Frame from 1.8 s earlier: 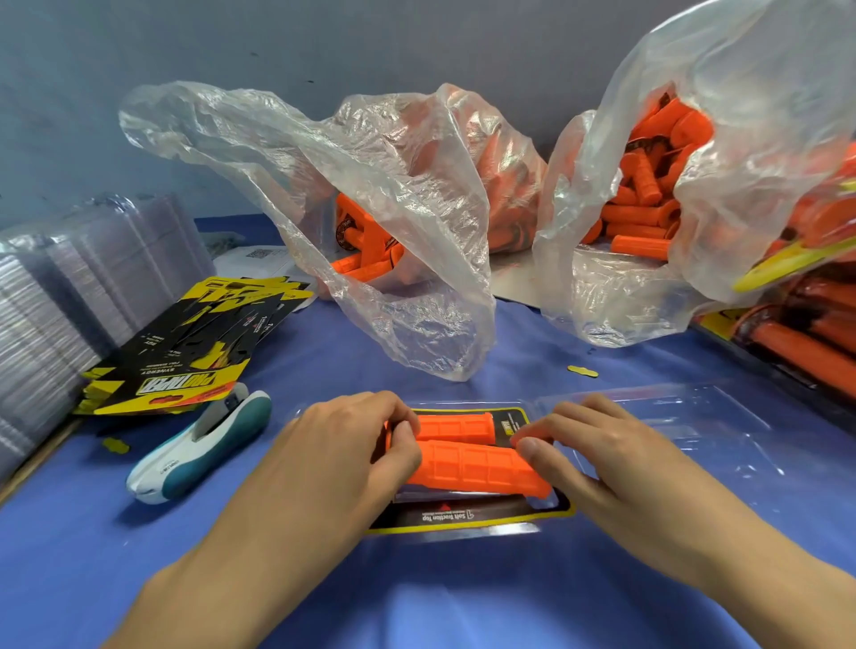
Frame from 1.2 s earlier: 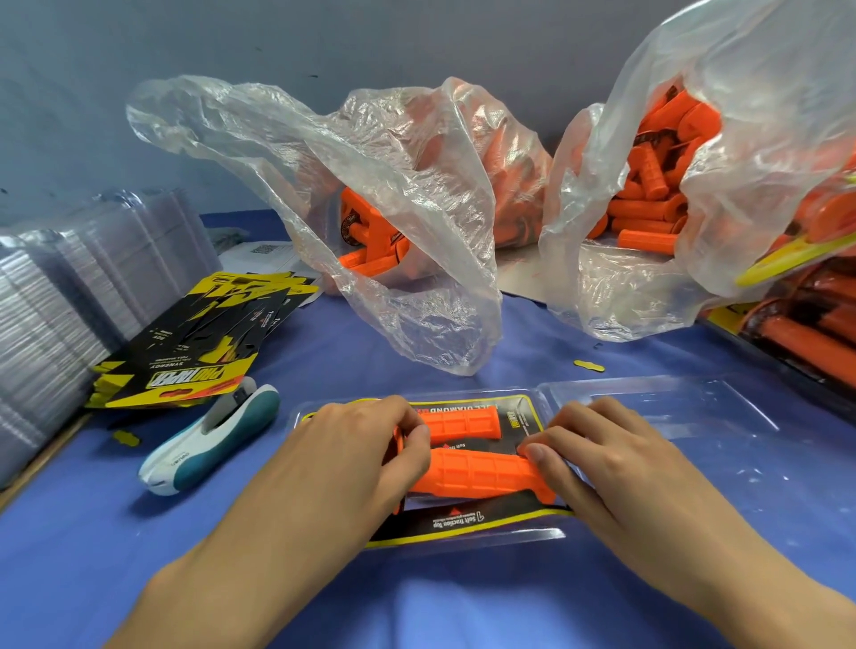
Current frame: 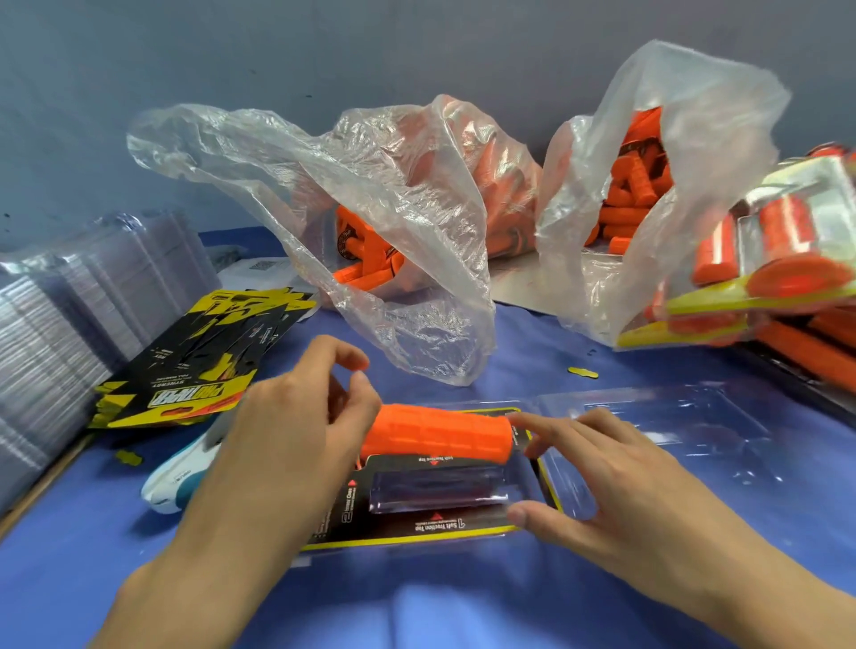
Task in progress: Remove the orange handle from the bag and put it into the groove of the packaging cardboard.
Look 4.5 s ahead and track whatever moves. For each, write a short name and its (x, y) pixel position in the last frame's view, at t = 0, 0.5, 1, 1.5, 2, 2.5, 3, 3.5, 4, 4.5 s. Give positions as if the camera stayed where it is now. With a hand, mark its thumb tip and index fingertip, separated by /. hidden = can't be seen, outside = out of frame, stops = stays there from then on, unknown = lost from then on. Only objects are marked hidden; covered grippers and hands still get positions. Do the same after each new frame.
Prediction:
orange handle grip: (431, 434) (330, 361) (442, 375) (443, 398) (458, 476) (471, 496) (469, 495) (454, 498) (486, 484) (483, 489)
orange handle grip: (429, 438) (448, 431) (448, 431) (448, 431) (448, 431) (448, 431) (448, 431) (406, 446) (431, 434) (428, 438)
black and yellow backing card: (401, 482) (401, 482) (401, 482) (401, 482) (401, 482) (401, 482) (401, 482) (403, 480) (434, 467) (426, 470)
clear plastic clamshell box: (548, 462) (548, 462) (548, 462) (548, 462) (548, 462) (548, 462) (548, 462) (544, 462) (569, 450) (567, 449)
left hand: (370, 377)/(370, 375) (262, 277)/(254, 264) (471, 326)/(455, 255) (432, 432)/(439, 386) (435, 502)/(452, 461) (457, 520)/(470, 476) (444, 559)/(447, 512) (449, 543)/(463, 547) (377, 547)/(364, 545) (307, 419)/(312, 456)
right hand: (516, 522)/(499, 421) (538, 417)/(512, 378) (432, 381)/(453, 291) (571, 395)/(541, 376) (600, 519)/(535, 503) (602, 513)/(545, 497) (602, 495)/(543, 501) (526, 579)/(537, 545) (571, 517)/(582, 524) (570, 525)/(576, 529)

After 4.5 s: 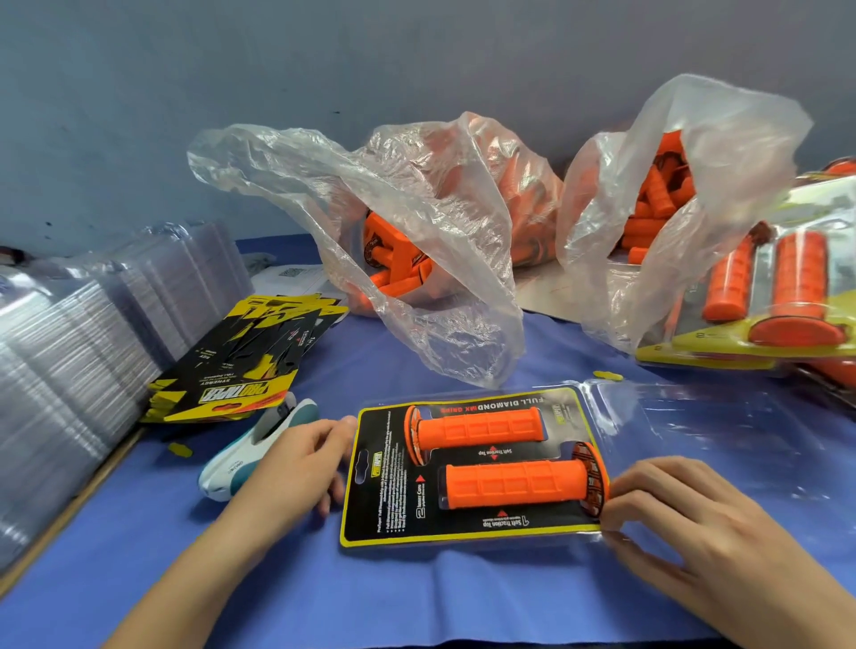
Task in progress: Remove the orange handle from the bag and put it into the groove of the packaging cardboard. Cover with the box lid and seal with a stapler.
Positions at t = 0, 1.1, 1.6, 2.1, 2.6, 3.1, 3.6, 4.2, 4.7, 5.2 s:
orange handle grip: (519, 483) (491, 490) (490, 487) (493, 480) (488, 482) (483, 499) (482, 513) (495, 477) (516, 444) (535, 448)
orange handle grip: (476, 430) (448, 438) (444, 436) (447, 437) (443, 440) (441, 452) (430, 465) (442, 438) (475, 407) (497, 409)
black and yellow backing card: (468, 462) (449, 469) (448, 467) (448, 463) (440, 466) (438, 475) (430, 489) (436, 462) (460, 435) (485, 433)
clear plastic clamshell box: (602, 444) (584, 455) (581, 455) (580, 455) (580, 463) (580, 479) (428, 465) (442, 455) (463, 429) (487, 428)
left hand: (348, 415)/(351, 451) (333, 428)/(335, 447) (330, 421)/(332, 440) (321, 423)/(328, 438) (318, 429)/(326, 447) (316, 424)/(332, 446) (324, 442)/(327, 469) (337, 409)/(348, 420) (475, 488)/(484, 487) (462, 497)/(472, 493)
right hand: (606, 515)/(610, 521) (556, 424)/(519, 400) (554, 429)/(532, 414) (627, 563)/(606, 612) (656, 510)/(654, 518) (652, 528)/(655, 527) (555, 569)/(529, 547) (572, 498)/(566, 501) (577, 471)/(571, 469) (576, 466)/(584, 493)

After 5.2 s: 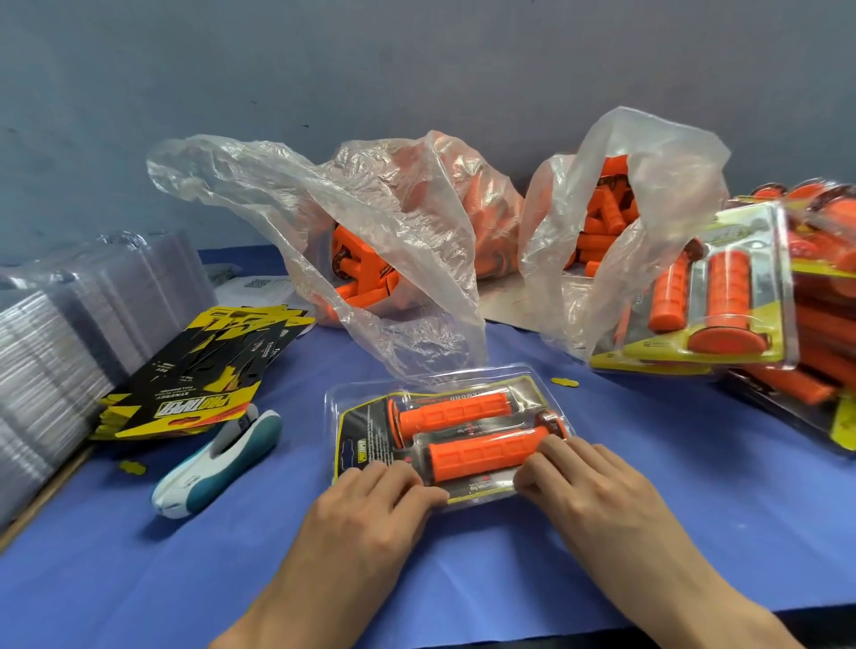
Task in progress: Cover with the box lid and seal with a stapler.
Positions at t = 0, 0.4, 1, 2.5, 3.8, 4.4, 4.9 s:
orange handle grip: (492, 452) (516, 443) (516, 439) (449, 408) (424, 408) stops
orange handle grip: (451, 413) (476, 405) (476, 405) (407, 441) (444, 451) (457, 445) (455, 444)
black and yellow backing card: (444, 439) (468, 432) (467, 431) (434, 452) (460, 434) stops
clear plastic clamshell box: (447, 434) (471, 430) (470, 428) (438, 452) (463, 433) (465, 429) (464, 425)
left hand: (423, 503)/(432, 498) (383, 496)/(377, 497) (413, 488)/(423, 490) (416, 513)/(416, 511) (403, 480)/(394, 486) (377, 475)/(382, 469) (375, 477)/(380, 473)
right hand: (529, 467)/(538, 493) (553, 466)/(563, 486) (566, 465)/(560, 474) (530, 493)/(513, 505) (542, 484)/(556, 491) (558, 474)/(563, 479) (551, 491)/(511, 468)

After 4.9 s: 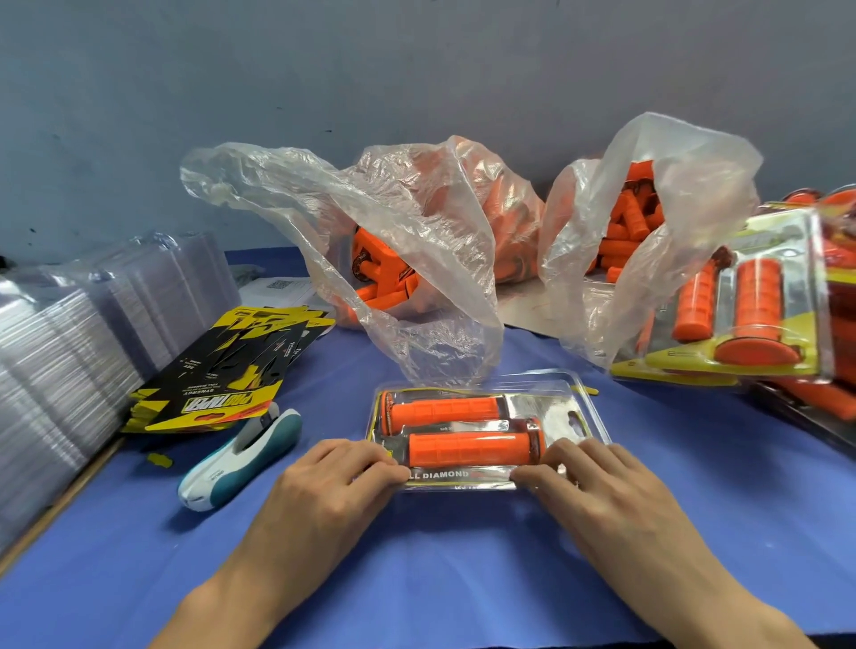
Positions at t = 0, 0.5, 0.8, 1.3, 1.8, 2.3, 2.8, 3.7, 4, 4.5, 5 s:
orange handle grip: (472, 448) (457, 452) (459, 457) (459, 453) (452, 453) (452, 446) (453, 453) (452, 453) (438, 452) (417, 447) (415, 438)
black and yellow backing card: (479, 432) (467, 436) (469, 439) (469, 438) (463, 436) (466, 433) (466, 438) (465, 438) (476, 438) (464, 441) (472, 431)
teal and white stapler: (241, 459) (241, 459) (241, 459) (241, 459) (262, 431) (354, 555) (384, 528) (398, 540) (408, 558) (388, 552) (374, 537)
left hand: (393, 479)/(398, 475) (457, 492)/(470, 483) (424, 487)/(430, 483) (350, 483)/(335, 469) (296, 439)/(260, 419) (403, 488)/(425, 526) (424, 452)/(449, 497) (435, 462)/(454, 519) (440, 469)/(463, 532) (425, 467)/(445, 522) (410, 461)/(439, 517)
right hand: (570, 500)/(528, 474) (543, 501)/(506, 482) (548, 505)/(512, 488) (547, 506)/(509, 487) (541, 515)/(498, 488) (540, 494)/(489, 470) (535, 494)/(487, 476) (519, 491)/(486, 479) (452, 503)/(432, 444) (433, 498)/(416, 463) (441, 491)/(425, 418)

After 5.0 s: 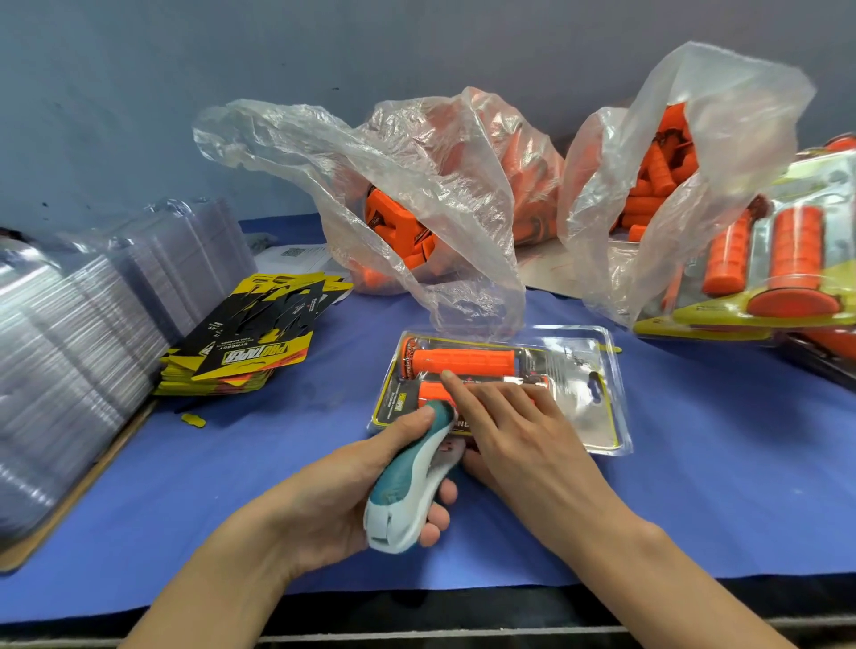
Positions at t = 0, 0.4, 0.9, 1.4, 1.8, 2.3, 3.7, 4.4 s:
orange handle grip: (460, 361) (459, 361) (457, 365) (450, 371) (401, 360) (429, 371) (489, 401) (516, 397)
orange handle grip: (441, 393) (456, 400) (451, 399) (450, 409) (410, 395) (400, 412) (454, 376) (469, 366)
black and yellow backing card: (498, 385) (496, 387) (495, 386) (492, 392) (428, 385) (427, 419) (446, 401) (458, 392)
clear plastic clamshell box: (502, 384) (501, 386) (501, 385) (497, 389) (432, 384) (433, 420) (446, 399) (458, 390)
teal and white stapler: (413, 478) (251, 433) (232, 429) stops
left hand: (440, 412)/(468, 466) (302, 401)/(272, 413) (334, 375)/(326, 368) (376, 419)/(384, 438) (331, 382)/(338, 396) (369, 403)/(375, 417) (455, 444)/(445, 449) (489, 415)/(481, 430)
right hand: (468, 444)/(451, 374) (482, 440)/(467, 433) (475, 427)/(475, 430) (465, 437)/(463, 439) (503, 434)/(495, 441) (491, 480)/(475, 466) (493, 429)/(492, 430) (554, 426)/(546, 424)

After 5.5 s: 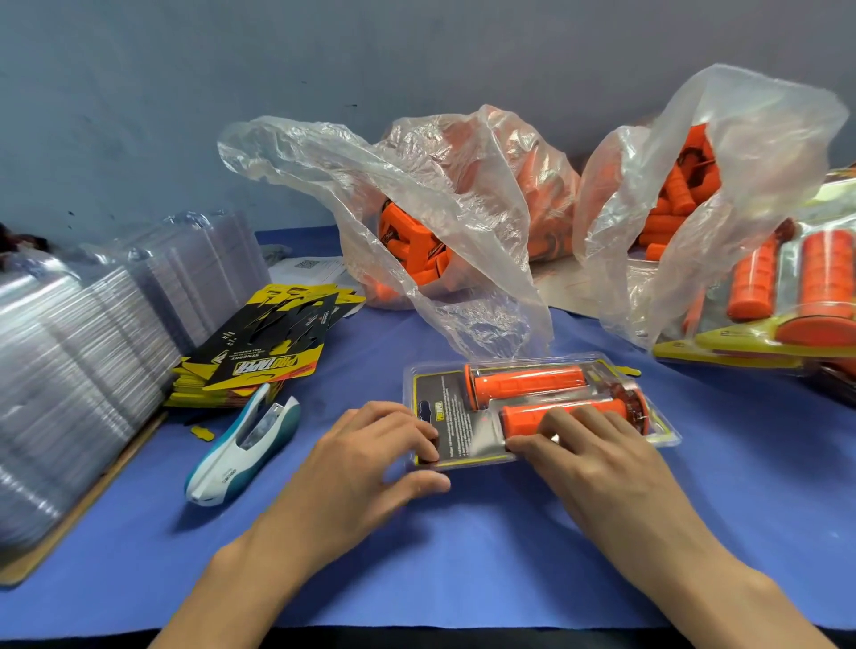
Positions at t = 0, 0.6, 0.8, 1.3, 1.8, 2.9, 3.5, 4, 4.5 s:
orange handle grip: (572, 416) (559, 428) (558, 432) (558, 433) (556, 434) (554, 431) (513, 450) (569, 470) (571, 472)
orange handle grip: (526, 383) (516, 391) (516, 394) (516, 393) (514, 394) (513, 394) (480, 403) (521, 419) (517, 422)
black and yellow backing card: (524, 408) (517, 417) (516, 420) (516, 420) (515, 421) (512, 419) (487, 434) (518, 447) (521, 449)
clear plastic clamshell box: (528, 407) (519, 417) (519, 420) (518, 420) (517, 421) (515, 419) (492, 434) (518, 445) (521, 449)
left hand: (447, 472)/(432, 463) (416, 384)/(418, 388) (416, 383)/(416, 384) (406, 379)/(415, 390) (405, 380)/(407, 391) (403, 387)/(406, 399) (396, 383)/(396, 408) (415, 384)/(408, 406) (416, 388)/(412, 412)
right hand: (545, 462)/(517, 447) (541, 480)/(505, 459) (540, 486)/(503, 464) (545, 485)/(503, 465) (534, 486)/(501, 466) (476, 485)/(448, 460) (476, 369)/(459, 358) (466, 377)/(472, 385) (483, 378)/(445, 376)

